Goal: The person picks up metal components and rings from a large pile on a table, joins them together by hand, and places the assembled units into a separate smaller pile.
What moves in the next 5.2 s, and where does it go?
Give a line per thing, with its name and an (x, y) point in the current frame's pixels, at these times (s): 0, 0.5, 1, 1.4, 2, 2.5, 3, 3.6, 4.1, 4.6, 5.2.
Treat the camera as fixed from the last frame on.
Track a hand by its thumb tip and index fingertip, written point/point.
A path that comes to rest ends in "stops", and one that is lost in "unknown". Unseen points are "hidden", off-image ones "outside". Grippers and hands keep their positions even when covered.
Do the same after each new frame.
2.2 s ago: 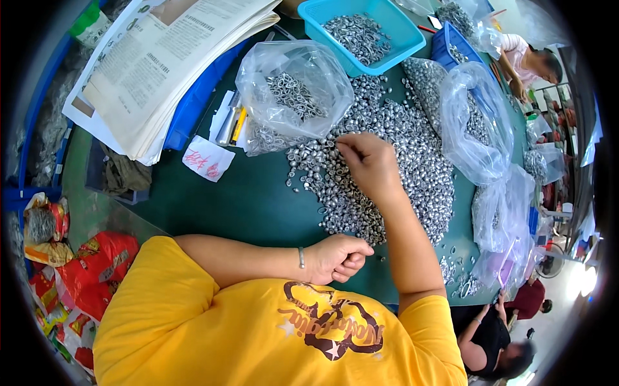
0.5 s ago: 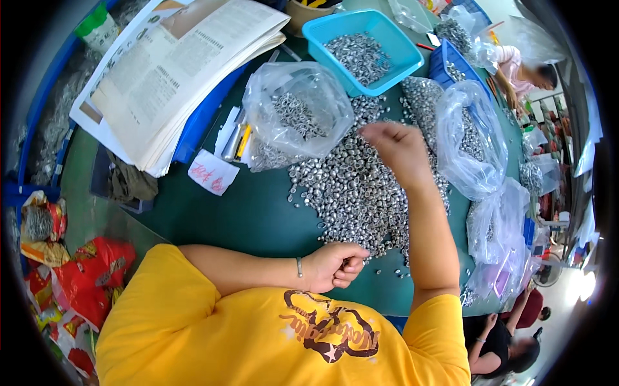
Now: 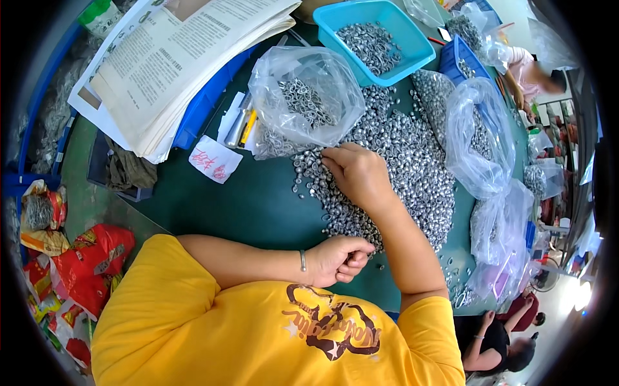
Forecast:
handful of silver metal caps: hidden hidden (354, 240) (349, 245) (342, 252) (342, 265) (341, 274) (333, 282) stops
left hand: (371, 245)/(350, 257) (370, 246)/(348, 257) (358, 220)/(378, 228) (348, 214)/(369, 216) (360, 239)/(371, 248) (359, 249)/(370, 259) (360, 261)/(368, 272) (356, 271)/(362, 282) stops
right hand: (329, 161)/(329, 153) (340, 171)/(338, 167) (438, 134)/(412, 114) (346, 233)/(336, 219) (399, 199)/(402, 197) (401, 207)/(415, 197) (410, 205)/(410, 194) (390, 196)/(393, 192) (408, 202)/(403, 195) (390, 200)/(390, 197) (391, 198)/(391, 197)

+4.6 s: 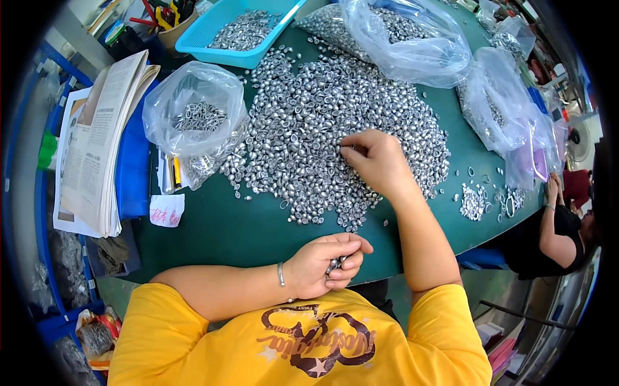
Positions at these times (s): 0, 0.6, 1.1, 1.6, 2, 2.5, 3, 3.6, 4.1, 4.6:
small bunch of silver metal caps: hidden hidden hidden (388, 137) (369, 142) (347, 149) (382, 129) hidden hidden (375, 141)
right hand: (348, 149)/(347, 146) (347, 146)/(348, 145) (348, 143)/(350, 142) (389, 136)/(380, 134) (349, 139)/(350, 131) (349, 154)/(355, 142) (391, 128)/(371, 124) (342, 135)/(342, 131) (361, 138)/(359, 136) (370, 140)/(368, 143)

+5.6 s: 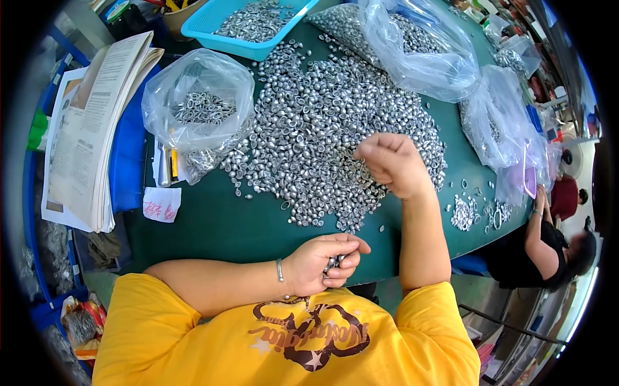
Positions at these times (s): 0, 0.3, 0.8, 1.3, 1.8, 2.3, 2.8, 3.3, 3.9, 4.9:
small bunch of silver metal caps: hidden hidden hidden hidden hidden (339, 154) (356, 164) (351, 158) (345, 152) hidden
right hand: (362, 151)/(357, 152) (346, 169)/(342, 161) (346, 162)/(346, 159) (325, 52)/(312, 53) (333, 148)/(333, 142) (342, 146)/(338, 150) (353, 141)/(349, 154) (315, 157)/(315, 149) (345, 135)/(331, 137) (329, 163)/(337, 149)

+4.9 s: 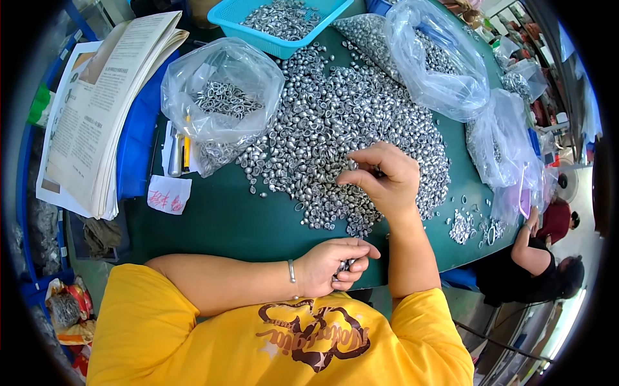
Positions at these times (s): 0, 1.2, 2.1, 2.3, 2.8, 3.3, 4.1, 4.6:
small bunch of silver metal caps: hidden (380, 154) hidden hidden hidden (331, 164) hidden hidden
left hand: (364, 249)/(375, 257) (364, 248)/(374, 257) (366, 248)/(378, 256) (367, 248)/(378, 257) (367, 248)/(378, 257) (441, 335)/(407, 344) unknown
right hand: (349, 169)/(358, 157) (387, 143)/(374, 161) (338, 177)/(337, 168) (338, 179)/(336, 170) (337, 168)/(336, 166) (339, 171)/(340, 165) stops

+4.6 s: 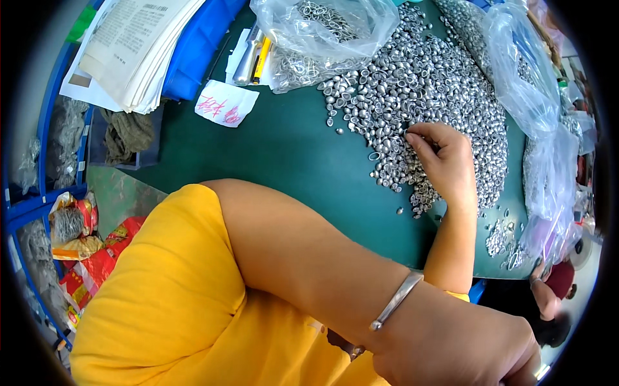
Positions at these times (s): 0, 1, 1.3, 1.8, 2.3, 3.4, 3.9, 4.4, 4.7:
handful of silver metal caps: hidden (501, 326) (461, 224) (426, 143) hidden hidden hidden hidden hidden
small bunch of silver metal caps: hidden (448, 133) (470, 132) hidden hidden hidden hidden hidden hidden
oval metal ring: hidden hidden hidden hidden hidden hidden hidden (428, 154) (426, 140)
right hand: (414, 137)/(417, 130) (453, 133)/(443, 127) (476, 131)/(468, 127) (485, 154)/(486, 140) (525, 165)/(531, 156) (436, 156)/(437, 151) (448, 151)/(442, 144) (464, 167)/(461, 161) (459, 167)/(457, 163)

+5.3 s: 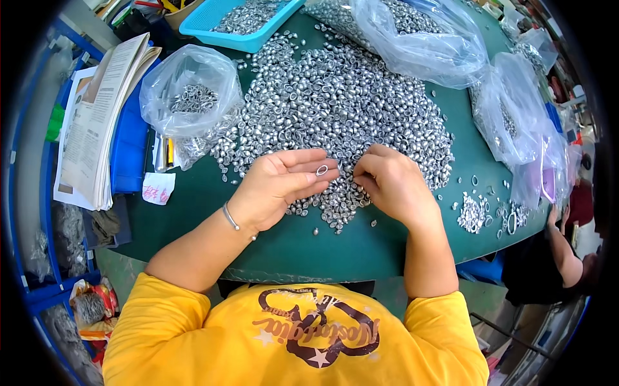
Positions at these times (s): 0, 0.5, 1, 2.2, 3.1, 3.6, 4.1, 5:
left hand: (316, 173)/(327, 154) (313, 169)/(321, 158) (315, 171)/(326, 160) (315, 170)/(322, 161) (292, 157)/(293, 151) (323, 162)/(326, 156) (307, 178)/(312, 170) (308, 165)/(313, 163)
right hand: (365, 178)/(363, 174) (355, 180)/(353, 173) (351, 168)/(341, 163) (345, 167)/(349, 156) (367, 159)/(369, 156) (370, 177)/(371, 163) (368, 169)/(363, 164) (355, 191)/(355, 185)

